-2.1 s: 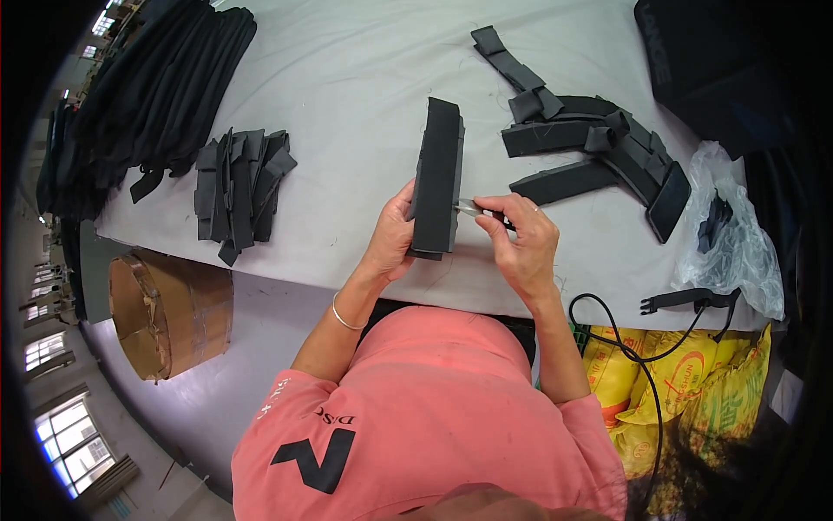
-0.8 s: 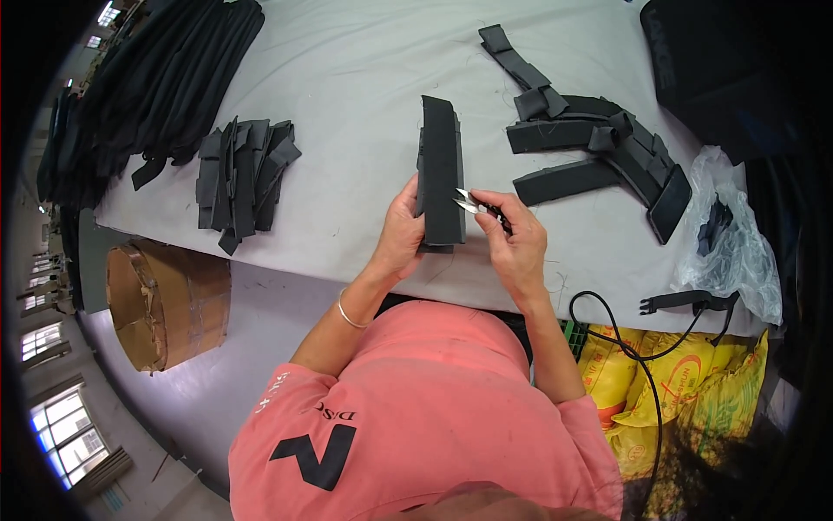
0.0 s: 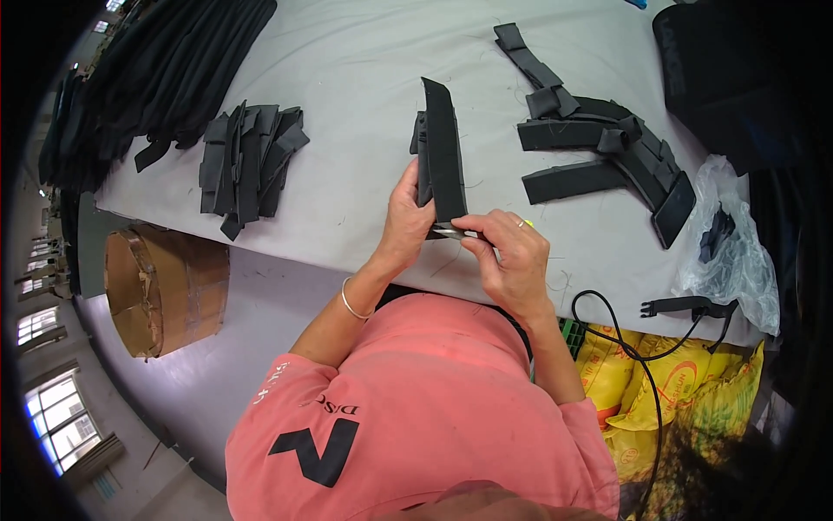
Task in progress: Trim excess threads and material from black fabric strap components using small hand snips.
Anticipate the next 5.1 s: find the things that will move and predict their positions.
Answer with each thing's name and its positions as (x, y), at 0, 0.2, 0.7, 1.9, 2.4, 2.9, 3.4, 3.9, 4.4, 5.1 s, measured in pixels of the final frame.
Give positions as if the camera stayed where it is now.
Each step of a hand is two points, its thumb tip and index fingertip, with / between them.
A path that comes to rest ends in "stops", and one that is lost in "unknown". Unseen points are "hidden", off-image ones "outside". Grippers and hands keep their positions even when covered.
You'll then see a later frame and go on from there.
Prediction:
black fabric strap piece: (442, 156) (439, 162) (468, 214) (454, 208) (454, 216) (465, 234) (469, 239) stops
small thread snips with yellow ribbon: (462, 233) (481, 226) (531, 185) (493, 212) (499, 213) (507, 194) (494, 194) (487, 194) (484, 196) (509, 225)
left hand: (448, 185)/(443, 158) (446, 185)/(442, 163) (462, 242)/(462, 231) (454, 204)/(453, 194) (452, 194)/(450, 184) (458, 200)/(466, 198) (452, 188)/(462, 200) (455, 181)/(461, 196) (458, 192)/(460, 199) (460, 223)/(456, 222)
right hand: (466, 239)/(464, 223) (475, 235)/(476, 220) (506, 181)/(507, 195) (493, 216)/(494, 203) (490, 219)/(488, 200) (484, 199)/(482, 186) (495, 199)/(494, 178) (487, 199)/(491, 181) (489, 203)/(489, 186) (483, 229)/(489, 204)

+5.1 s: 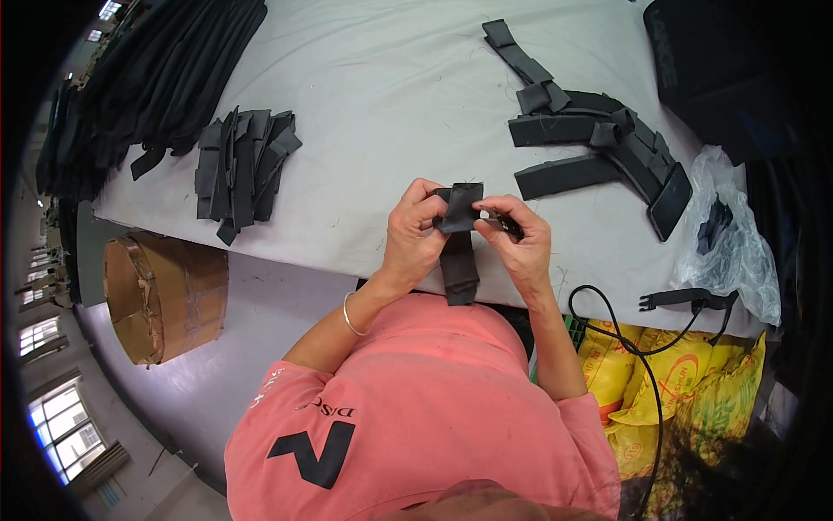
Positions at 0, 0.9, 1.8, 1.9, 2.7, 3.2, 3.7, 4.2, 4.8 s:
black fabric strap piece: (457, 240) (461, 239) (462, 237) (455, 245) (449, 195) (464, 193) (445, 216) (450, 230) (449, 233)
small thread snips with yellow ribbon: (501, 221) (511, 230) (508, 182) (491, 217) (491, 238) (498, 230) (480, 251) (489, 201) (494, 207)
left hand: (452, 222)/(448, 221) (456, 216)/(461, 213) (435, 189)/(459, 187) (435, 195)/(445, 185) (445, 243)/(455, 218) (431, 203)/(433, 171) (441, 195)/(437, 169) (445, 205)/(443, 180) (450, 213)/(446, 178)
right hand: (475, 226)/(481, 201) (488, 229)/(486, 219) (482, 182)/(479, 187) (466, 223)/(461, 224) (459, 242)/(462, 223) (471, 244)/(483, 205) (459, 263)/(459, 232) (490, 209)/(490, 190) (491, 213)/(493, 201)

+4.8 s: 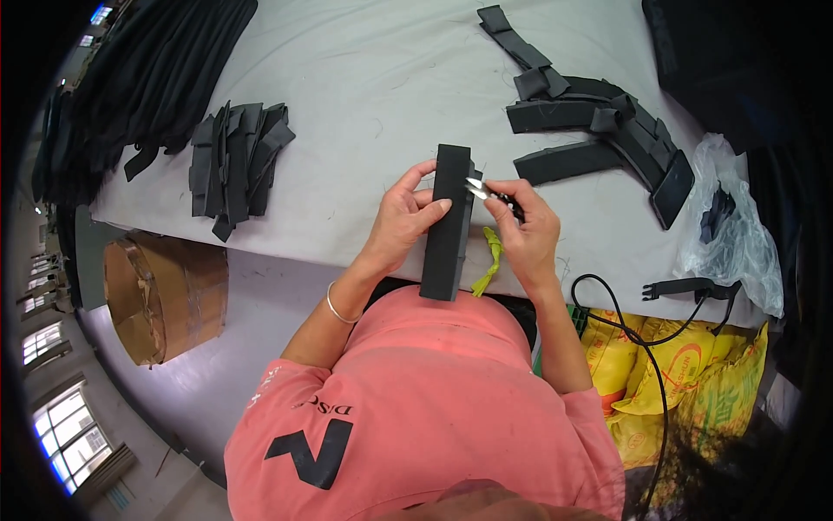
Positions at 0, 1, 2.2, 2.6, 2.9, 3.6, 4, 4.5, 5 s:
black fabric strap piece: (448, 223) (440, 201) (430, 203) (432, 200) (433, 202) (427, 215) stops
small thread snips with yellow ribbon: (493, 195) (479, 187) (457, 230) (442, 230) (476, 221) (475, 208) (467, 217) (472, 205) (465, 213)
left hand: (448, 202)/(443, 166) (432, 211)/(451, 180) (405, 207)/(423, 207) (409, 206)/(427, 207) (409, 203)/(422, 210) (433, 218)/(430, 179) (436, 224)/(434, 178) unknown
right hand: (490, 201)/(492, 189) (491, 192)/(478, 171) (451, 236)/(445, 221) (449, 231)/(447, 226) (464, 225)/(457, 215) (467, 214)/(465, 195) (461, 215)/(456, 208) (463, 206)/(460, 193) (454, 213)/(451, 198)

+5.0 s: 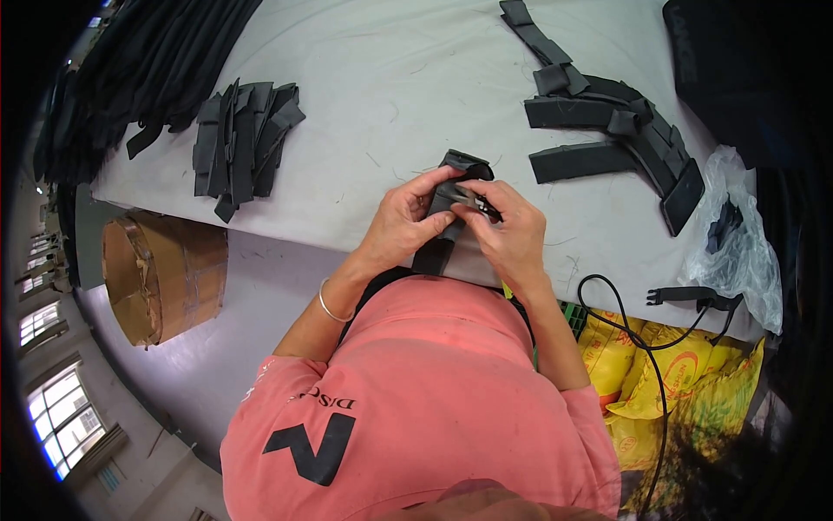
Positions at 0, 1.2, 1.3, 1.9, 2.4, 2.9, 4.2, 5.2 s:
black fabric strap piece: (445, 207) (451, 217) (452, 222) (452, 223) (453, 225) (453, 223) (421, 199) (434, 199)
small thread snips with yellow ribbon: (479, 204) (490, 224) (485, 220) (481, 215) (477, 214) (491, 206) (482, 216) (498, 208)
left hand: (451, 217)/(457, 170) (451, 224)/(457, 181) (453, 228)/(457, 184) (454, 232)/(461, 186) (453, 234)/(465, 189) (446, 223)/(464, 192) (413, 177)/(413, 165) (442, 234)/(441, 188)
right hand: (467, 204)/(465, 188) (481, 232)/(477, 210) (474, 223)/(472, 207) (476, 213)/(476, 207) (475, 215)/(475, 207) (478, 207)/(476, 194) (465, 222)/(467, 199) (493, 211)/(487, 191)

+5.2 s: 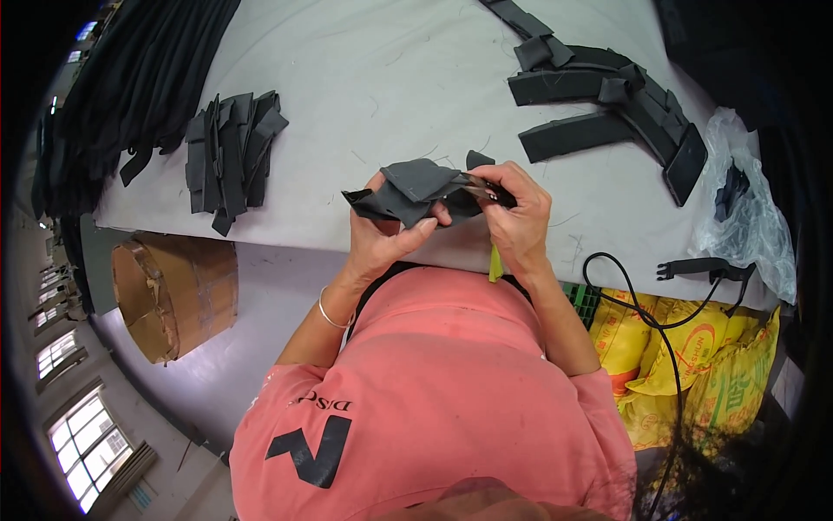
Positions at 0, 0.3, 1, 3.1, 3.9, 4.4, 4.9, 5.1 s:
black fabric strap piece: (419, 190) (414, 184) (416, 182) (413, 185) (418, 193) (427, 227) stops
small thread snips with yellow ribbon: (489, 191) (505, 190) (483, 208) hidden (475, 193) (486, 179) (487, 202) (481, 215)
left hand: (431, 225)/(426, 177) (422, 207)/(410, 164) (426, 204)/(414, 166) (429, 209)/(421, 173) (412, 185)/(413, 150) (421, 195)/(428, 178) (431, 224)/(440, 187) (434, 235)/(435, 185)
right hand: (485, 195)/(476, 176) (487, 194)/(491, 174) (484, 212)/(483, 204) (469, 202)/(465, 197) (483, 197)/(476, 185) (483, 183)/(474, 161) (485, 206)/(475, 186) (482, 220)/(472, 201)

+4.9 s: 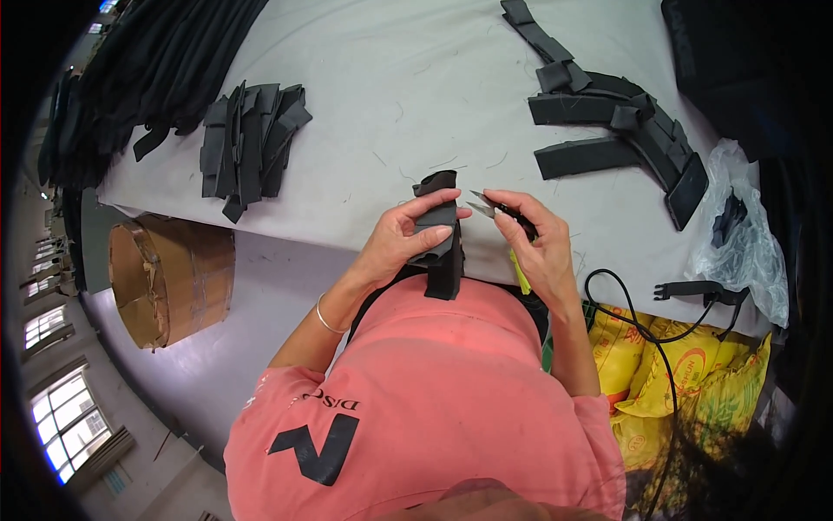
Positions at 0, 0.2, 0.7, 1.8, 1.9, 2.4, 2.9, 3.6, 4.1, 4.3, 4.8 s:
black fabric strap piece: (441, 232) (438, 233) (441, 236) (449, 243) (454, 243) (466, 199) (472, 202) (462, 228) (454, 243) (451, 235) (460, 238)
small thread snips with yellow ribbon: (502, 214) (495, 225) (490, 235) (479, 217) (483, 200) (527, 149) (515, 152) (486, 167) (475, 176) (502, 169) (500, 208)
left hand: (447, 230)/(456, 196) (448, 241)/(452, 193) (454, 243)/(458, 196) (461, 241)/(470, 208) (470, 245)/(479, 218) (450, 219)/(444, 157) (461, 197)/(463, 193) (457, 221)/(475, 174) (460, 225)/(459, 207) (457, 221)/(451, 209) (474, 216)/(472, 208)
right hand: (500, 217)/(492, 197) (495, 231)/(487, 211) (484, 236)/(482, 226) (475, 214)/(473, 195) (482, 204)/(477, 191) (503, 153)/(506, 155) (494, 155)/(494, 155) (469, 176)/(463, 174) (457, 187)/(458, 189) (481, 179)/(480, 160) (524, 209)/(509, 196)

